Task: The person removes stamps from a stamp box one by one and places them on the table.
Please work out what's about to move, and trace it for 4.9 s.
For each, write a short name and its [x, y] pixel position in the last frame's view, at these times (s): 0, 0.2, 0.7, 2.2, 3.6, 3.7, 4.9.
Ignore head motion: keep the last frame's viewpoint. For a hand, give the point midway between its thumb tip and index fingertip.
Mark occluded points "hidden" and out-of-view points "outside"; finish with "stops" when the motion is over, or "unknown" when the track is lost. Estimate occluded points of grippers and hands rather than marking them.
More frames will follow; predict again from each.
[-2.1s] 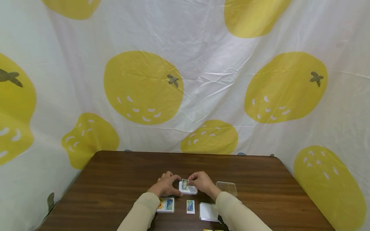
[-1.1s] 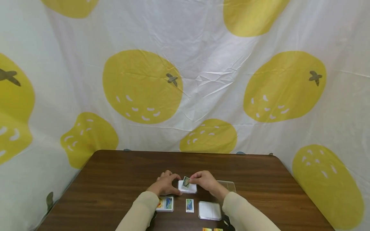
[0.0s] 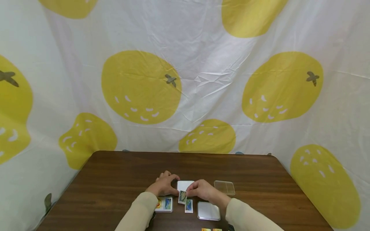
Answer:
green picture stamp: [183, 197] [181, 200] [180, 204] stops
clear plastic lid: [225, 188] [225, 188] [225, 188] [225, 188] [224, 187] [224, 187] [201, 182]
left hand: [182, 183] [182, 183] [183, 183] [182, 182] [205, 180] [205, 180] [196, 180]
right hand: [188, 189] [186, 192] [185, 196] [191, 185] [228, 184] [228, 184] [207, 179]

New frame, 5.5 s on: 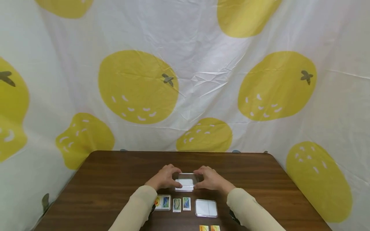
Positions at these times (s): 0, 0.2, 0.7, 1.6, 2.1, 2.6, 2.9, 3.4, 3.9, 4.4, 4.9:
left hand: [184, 177] [181, 178] [180, 181] [179, 182] [179, 183] [179, 182] [180, 183] [179, 182] [179, 183] [177, 179] [169, 178]
right hand: [195, 176] [193, 177] [191, 180] [190, 182] [190, 183] [190, 182] [190, 182] [190, 182] [190, 182] [193, 177] [190, 176]

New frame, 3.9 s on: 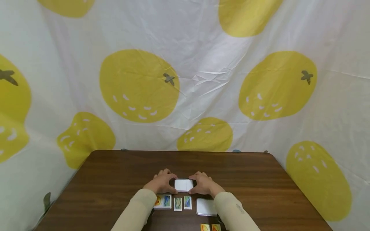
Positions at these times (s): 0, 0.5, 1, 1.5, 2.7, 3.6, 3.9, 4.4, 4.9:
left hand: [180, 182] [178, 178] [170, 177] [167, 179] [159, 191] [159, 197] stops
right hand: [191, 181] [194, 176] [191, 176] [184, 181] [175, 193] [171, 195] stops

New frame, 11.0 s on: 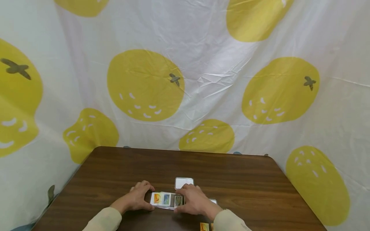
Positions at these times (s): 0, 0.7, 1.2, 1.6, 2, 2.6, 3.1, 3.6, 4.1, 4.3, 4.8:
clear plastic lid: [171, 201] [178, 217] [182, 222] stops
right hand: [177, 197] [185, 212] [189, 215] [189, 211] [188, 205] [181, 198] [175, 193] [172, 194] stops

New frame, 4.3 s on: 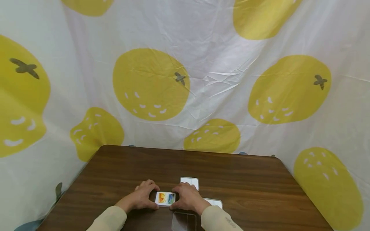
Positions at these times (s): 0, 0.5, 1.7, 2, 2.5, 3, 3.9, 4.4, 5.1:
orange and yellow stamp: [162, 198] [162, 198] [162, 196] [162, 195] [162, 195] [162, 195] [160, 189] [156, 190] [148, 196]
left hand: [163, 195] [163, 192] [164, 190] [164, 190] [164, 189] [164, 190] [162, 185] [159, 186] [151, 191]

